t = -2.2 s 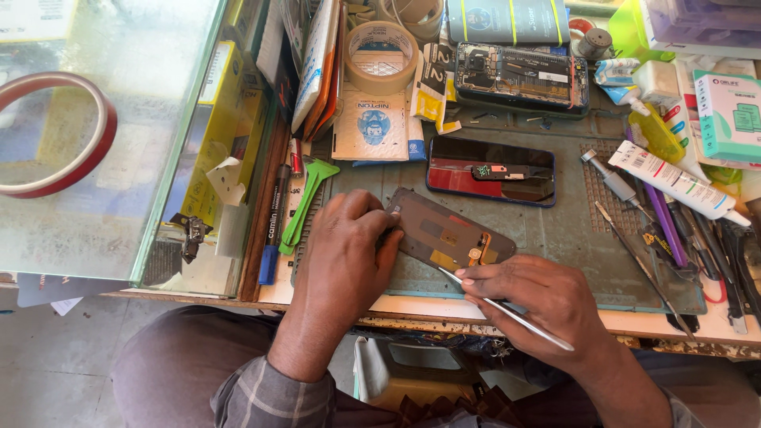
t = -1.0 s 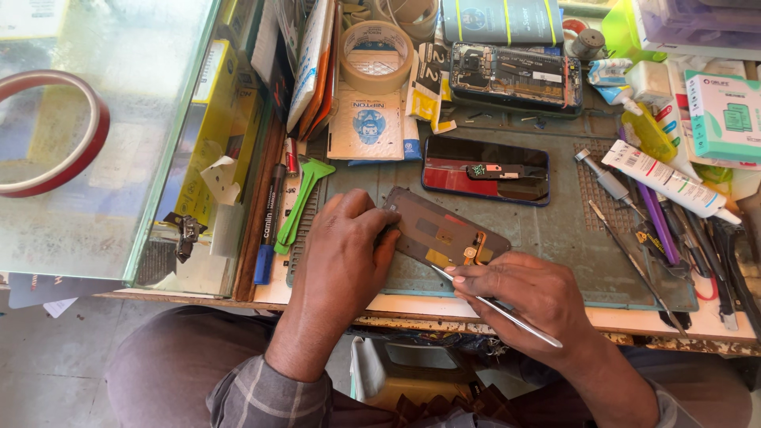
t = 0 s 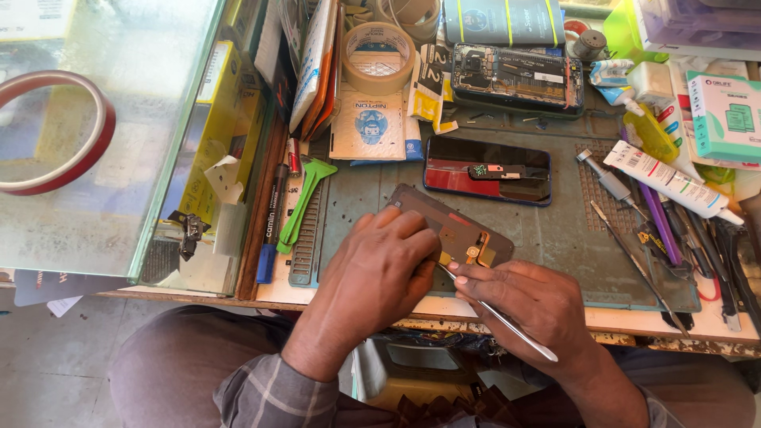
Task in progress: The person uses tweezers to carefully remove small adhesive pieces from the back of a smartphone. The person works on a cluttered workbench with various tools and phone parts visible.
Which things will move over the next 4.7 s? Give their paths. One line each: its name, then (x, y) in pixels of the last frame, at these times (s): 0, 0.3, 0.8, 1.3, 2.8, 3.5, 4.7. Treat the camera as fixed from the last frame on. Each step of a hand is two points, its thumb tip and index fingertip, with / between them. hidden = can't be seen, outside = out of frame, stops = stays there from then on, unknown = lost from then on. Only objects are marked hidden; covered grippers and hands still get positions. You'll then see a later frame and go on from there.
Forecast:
silver metal tweezers: (498, 313) (507, 309) (498, 305) (487, 303) (498, 303) (492, 302) (484, 300)
left hand: (428, 262)/(424, 256) (426, 258)/(422, 247) (377, 224)/(366, 225) (378, 231)/(373, 225) stops
right hand: (466, 296)/(466, 283) (469, 294)/(474, 279) (463, 293)/(465, 280) (458, 290)/(456, 277) (459, 288)/(465, 278) (457, 289)/(461, 276) (451, 289)/(449, 272)

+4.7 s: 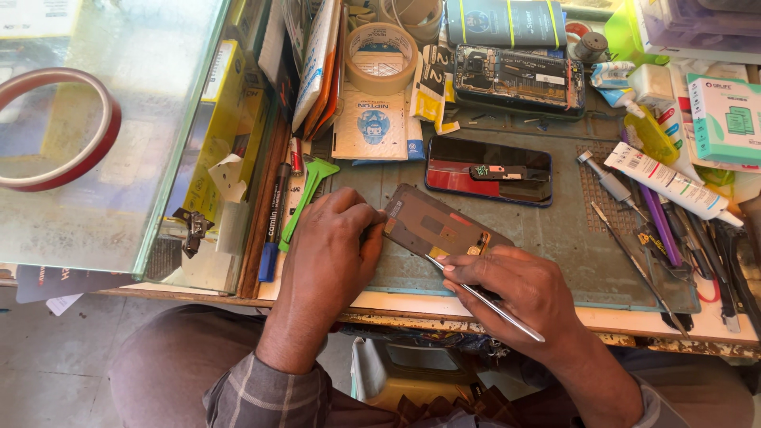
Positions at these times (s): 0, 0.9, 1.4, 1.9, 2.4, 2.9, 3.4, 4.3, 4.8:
silver metal tweezers: (485, 298) (497, 301) (499, 301) (507, 303) (507, 304) (538, 314) (536, 302) stops
dark brown phone display panel with gold flex cable: (449, 233) (449, 233) (449, 233) (449, 233) (449, 233) (469, 237) (474, 238) stops
left hand: (378, 227)/(377, 222) (378, 227)/(377, 222) (378, 225)/(378, 219) (426, 259)/(423, 254) (395, 245)/(389, 239) (382, 237)/(402, 213) (395, 248)/(415, 219) (409, 247)/(416, 224) (427, 252)/(422, 216)
right hand: (452, 288)/(451, 271) (458, 285)/(464, 276) (459, 282)/(468, 275) (462, 283)/(471, 276) (464, 283)/(470, 273) (493, 288)/(500, 277) (494, 292)/(490, 275) (482, 287)/(483, 271) (484, 291)/(484, 275)

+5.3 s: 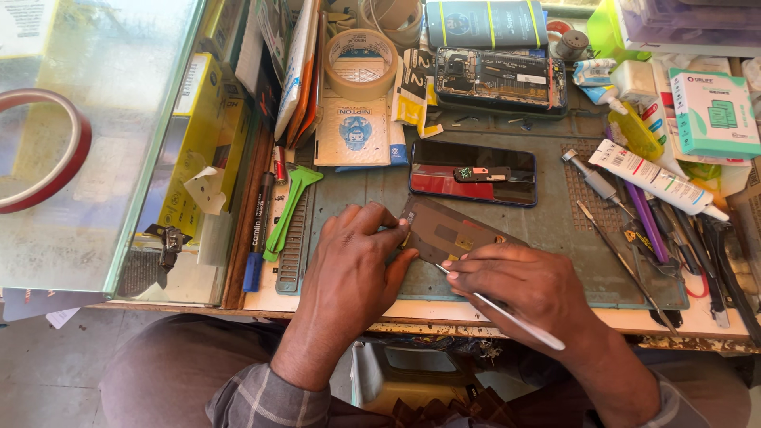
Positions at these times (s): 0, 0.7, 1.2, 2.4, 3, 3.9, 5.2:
silver metal tweezers: (499, 307) (506, 304) (516, 304) (510, 303) (499, 306) stops
left hand: (412, 256)/(406, 225) (437, 271)/(431, 261) (430, 261)/(426, 262) (385, 244)/(382, 235) stops
right hand: (463, 290)/(455, 278) (460, 288)/(460, 272) (468, 285)/(470, 274) (462, 288)/(463, 276) (457, 292)/(455, 279) (456, 291)/(451, 280) (462, 289)/(456, 274)

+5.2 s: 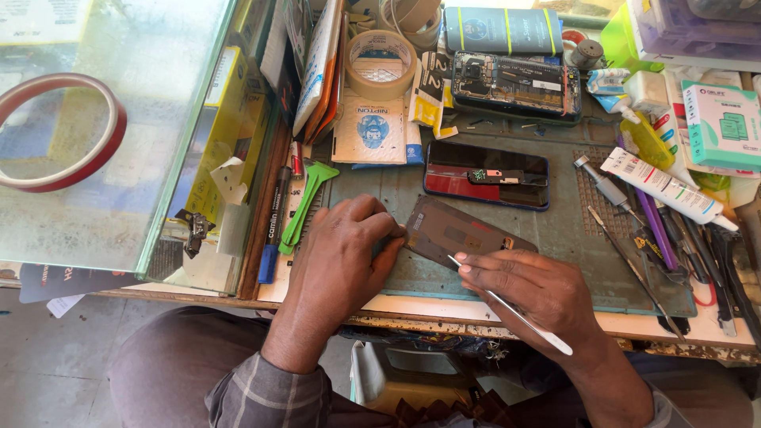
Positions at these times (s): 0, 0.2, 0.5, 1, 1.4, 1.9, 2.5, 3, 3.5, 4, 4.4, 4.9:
silver metal tweezers: (510, 306) (516, 301) (512, 306) (509, 301) (509, 305) (506, 307) (532, 328) (550, 289) (556, 278) (574, 290) (512, 278) (527, 287)
left hand: (399, 242)/(395, 236) (400, 242)/(396, 235) (399, 241)/(395, 234) (400, 242)/(396, 234) (399, 241)/(395, 236) (399, 242)/(394, 235) (449, 293)/(445, 286) (443, 262)/(442, 255) (417, 270)/(396, 272) (396, 261)/(399, 236) (399, 256)/(404, 228) (404, 257)/(415, 231)
right hand: (472, 287)/(467, 272) (475, 280)/(471, 264) (465, 290)/(467, 272) (463, 290)/(460, 268) (468, 285)/(466, 272) (467, 286)/(467, 276) (475, 311)/(482, 295) (498, 270)/(508, 254) (504, 259)/(514, 239) (543, 273)/(512, 249) (474, 279)/(468, 245) (492, 287)/(487, 263)

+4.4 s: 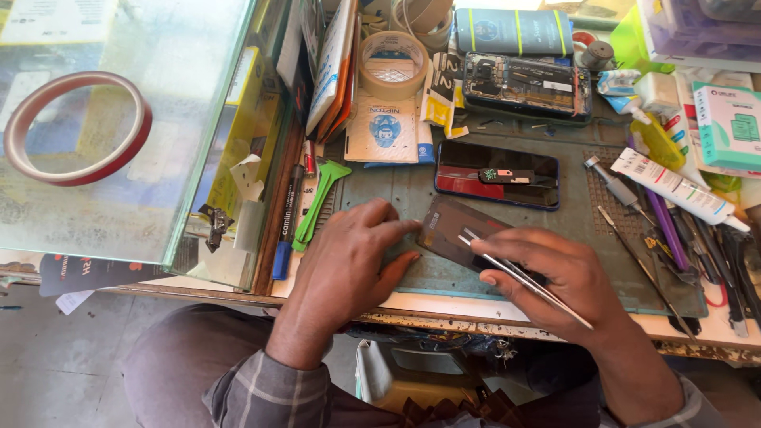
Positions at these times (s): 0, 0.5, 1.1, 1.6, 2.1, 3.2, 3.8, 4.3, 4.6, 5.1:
silver metal tweezers: (526, 279) (540, 289) (534, 297) (523, 299) (527, 297) (527, 300) (515, 298) (515, 294) (517, 299) (514, 293)
left hand: (413, 256)/(418, 229) (418, 258)/(429, 233) (421, 257)/(433, 236) (422, 257)/(431, 239) (456, 268)/(452, 252) (408, 234)/(385, 242) (417, 248)/(423, 246) (428, 251)/(428, 243) (431, 255)/(431, 233) (433, 255)/(435, 237)
right hand: (488, 280)/(482, 246) (505, 289)/(500, 264) (492, 286)/(499, 280) (490, 286)/(489, 276) (493, 288)/(489, 274) (491, 292)/(488, 281) (474, 282)/(478, 277) (481, 283)/(478, 273) (477, 285)/(479, 280) (478, 282)/(478, 272)

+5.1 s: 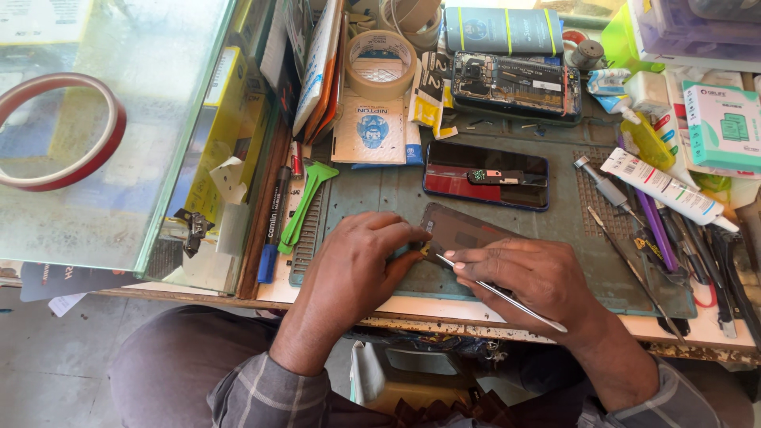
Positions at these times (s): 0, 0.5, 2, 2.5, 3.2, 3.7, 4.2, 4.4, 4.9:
left hand: (420, 256)/(422, 237) (421, 260)/(420, 246) (424, 265)/(425, 252) (423, 253)/(428, 253) (393, 235)/(398, 235) (397, 239)/(374, 237) (418, 272)/(404, 263) (413, 267)/(393, 260) (405, 254)/(403, 247)

